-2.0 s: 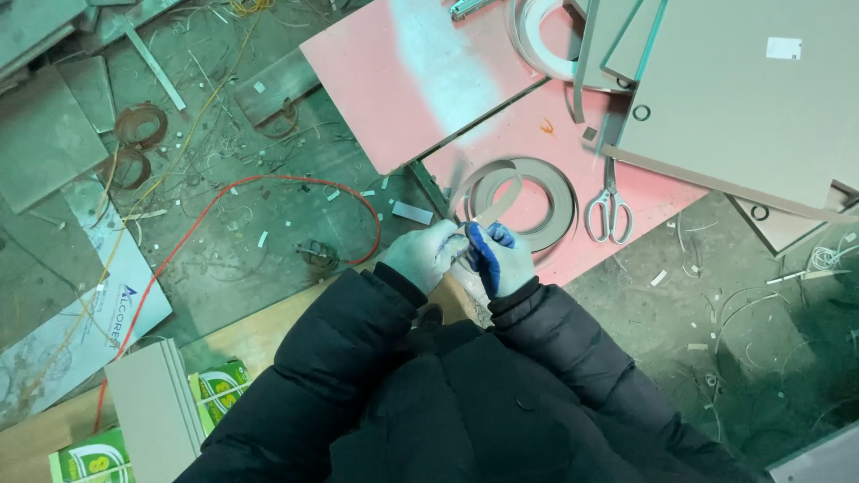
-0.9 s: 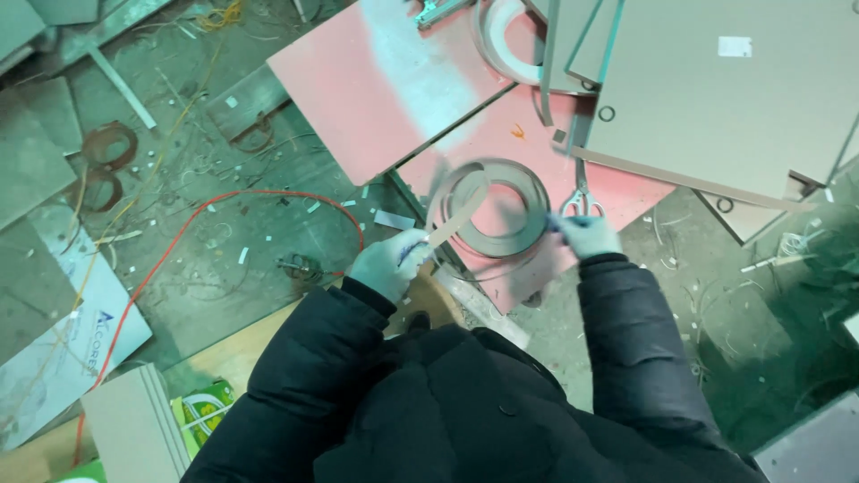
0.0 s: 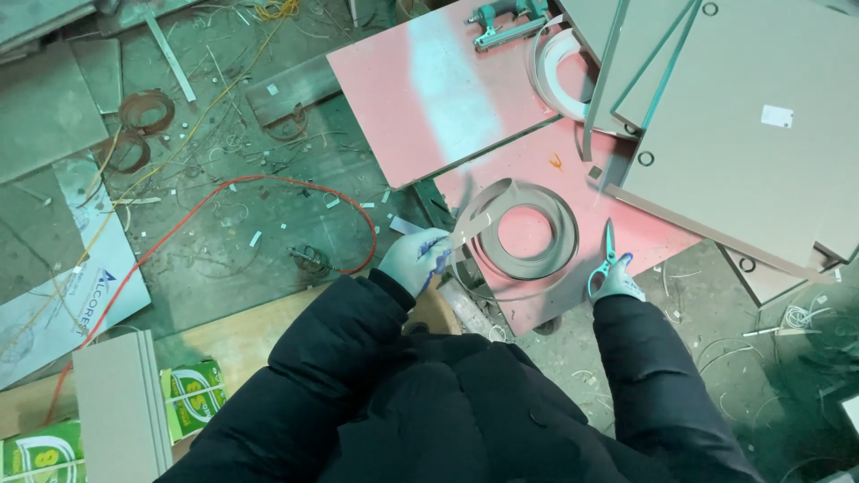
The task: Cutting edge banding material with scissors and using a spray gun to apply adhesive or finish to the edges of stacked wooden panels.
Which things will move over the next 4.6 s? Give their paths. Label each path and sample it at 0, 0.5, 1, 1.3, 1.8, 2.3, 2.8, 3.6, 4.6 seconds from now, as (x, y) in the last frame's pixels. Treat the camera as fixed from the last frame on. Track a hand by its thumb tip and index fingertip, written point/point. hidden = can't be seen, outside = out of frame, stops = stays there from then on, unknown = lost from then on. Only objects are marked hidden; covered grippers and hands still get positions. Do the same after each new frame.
metal scissors: (609, 260) (561, 307) (498, 283) (493, 276) (497, 274) (490, 274) (493, 277) (629, 274) (612, 225)
cut edge banding strips: (454, 241) (469, 229) (473, 233) (468, 240) (470, 243) (469, 245) (470, 248) (441, 247) (344, 251)
left hand: (449, 249)/(447, 229) (467, 236)/(467, 227) (472, 232)/(473, 227) (474, 239)/(477, 231) (477, 245)/(478, 233) (476, 246)/(479, 241) (477, 247)/(479, 239) (440, 245)/(443, 256) (310, 243)/(317, 244)
right hand: (596, 279)/(630, 255) (549, 343)/(533, 293) (505, 287)/(497, 292) (508, 266)/(501, 288) (506, 261)/(503, 284) (497, 269)/(496, 286) (487, 295)/(492, 288) (611, 279)/(632, 281) (580, 233)/(594, 228)

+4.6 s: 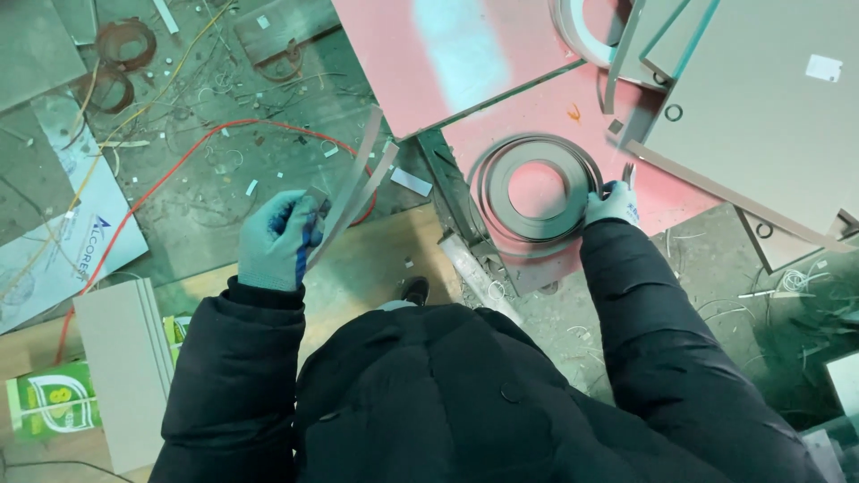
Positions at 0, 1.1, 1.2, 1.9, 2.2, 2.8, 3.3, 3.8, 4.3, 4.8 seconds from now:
metal scissors: (627, 185) (626, 193) (626, 193) (625, 198) (624, 198) (629, 185) (624, 200) (617, 220) stops
cut edge banding strips: (342, 208) (344, 231) (342, 232) (397, 220) (408, 218) (414, 223) (387, 185) (427, 201) (436, 189) (444, 202)
left hand: (305, 199)/(313, 200) (317, 210)/(325, 209) (315, 214)/(324, 212) (379, 211)/(384, 212) (395, 207)/(401, 211) (396, 213)/(403, 214) (365, 185)/(372, 188) (409, 177)/(419, 177) (435, 183)/(443, 185) (447, 199)/(437, 178)
right hand: (590, 193)/(605, 187) (603, 201)/(602, 201) (603, 202)/(603, 202) (600, 199)/(602, 202) (598, 201)/(599, 205) (597, 198)/(604, 199) (650, 113)/(658, 102) (463, 146)/(480, 118) (462, 181)/(473, 160) (457, 201)/(463, 196)

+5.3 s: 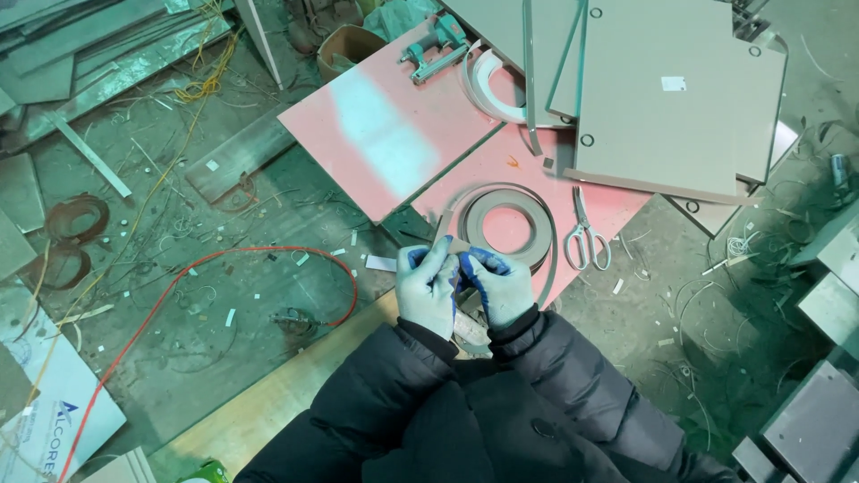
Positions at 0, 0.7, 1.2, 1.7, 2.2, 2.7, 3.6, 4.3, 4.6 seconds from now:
cut edge banding strips: (452, 251) (454, 268) (445, 271) (401, 265) (400, 263) (399, 279) (398, 269) (416, 287) (436, 291)
left hand: (445, 243)/(435, 259) (460, 298)/(446, 246) (447, 272)/(435, 233) (387, 219)/(379, 201) (350, 205)/(309, 179) (358, 233)/(336, 195) (320, 221)/(302, 210) (323, 284)/(310, 267) (383, 327)/(367, 302)
right hand: (465, 255)/(466, 255) (464, 259)/(468, 260) (447, 251)/(450, 250) (431, 307)/(440, 305) (464, 315)/(475, 311) (469, 319)/(485, 315) (499, 321)/(506, 307) (528, 292)/(540, 289) (529, 280)/(538, 278)

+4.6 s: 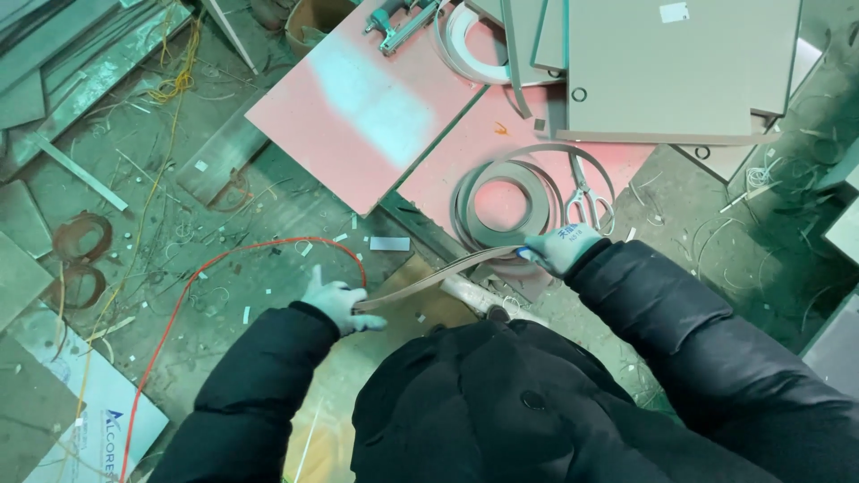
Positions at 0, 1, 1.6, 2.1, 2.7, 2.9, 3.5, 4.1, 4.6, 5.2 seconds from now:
cut edge banding strips: (432, 279) (419, 255) (379, 247) (391, 233) (380, 211) (402, 210) (375, 174) (366, 166) (378, 172) (386, 171)
left hand: (383, 323)/(364, 298) (484, 290)/(477, 268) (454, 277)/(442, 264) (461, 269)/(453, 256) (480, 262)/(468, 254) (509, 256)/(501, 242) (496, 245)/(486, 242) (487, 238)/(482, 230) (486, 247)/(481, 233) (479, 258)/(474, 247)
right hand: (527, 255)/(536, 251) (500, 282)/(508, 274) (521, 250)/(525, 249) (526, 270)/(523, 238) (557, 235)/(548, 222) (534, 244)/(529, 229) (527, 250)/(525, 230) (511, 243)/(515, 227) (521, 237)/(521, 219) (605, 185)/(615, 173)

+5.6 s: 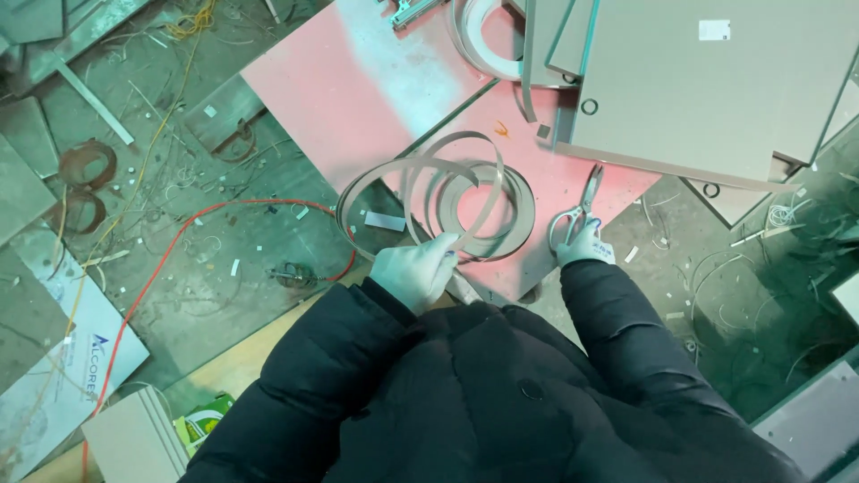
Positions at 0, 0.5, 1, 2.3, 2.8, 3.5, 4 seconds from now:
metal scissors: (581, 215) (574, 240) (500, 268) (414, 249) (425, 241) (551, 228) (584, 215)
cut edge banding strips: (356, 195) (413, 215) (433, 204) (451, 223) (451, 222) (397, 213) (298, 261)
left hand: (456, 256)/(453, 236) (447, 237)/(443, 230) (441, 219)/(439, 204) (458, 224)/(457, 209) (458, 222)/(453, 208) (375, 209)/(384, 221) (270, 286)/(261, 297)
right hand: (559, 243)/(596, 218) (563, 250)/(574, 259) (521, 314)/(513, 296) (478, 267)/(482, 263) (470, 257)/(479, 257) (543, 225)/(547, 222) (580, 223)/(592, 231)

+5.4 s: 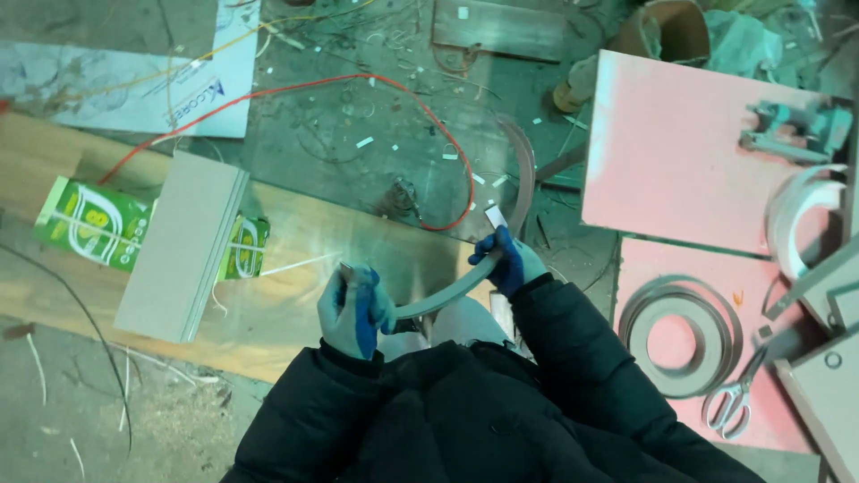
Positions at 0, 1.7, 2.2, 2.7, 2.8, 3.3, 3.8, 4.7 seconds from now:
cut edge banding strips: (456, 288) (320, 364) stops
spray gun with red hose: (400, 204) (400, 204) (400, 204) (388, 179) (376, 182) (307, 226) (307, 221) (306, 260)
stack of grey wooden panels: (181, 247) (181, 247) (181, 247) (181, 247) (181, 247) (181, 247) (197, 237) (221, 255)

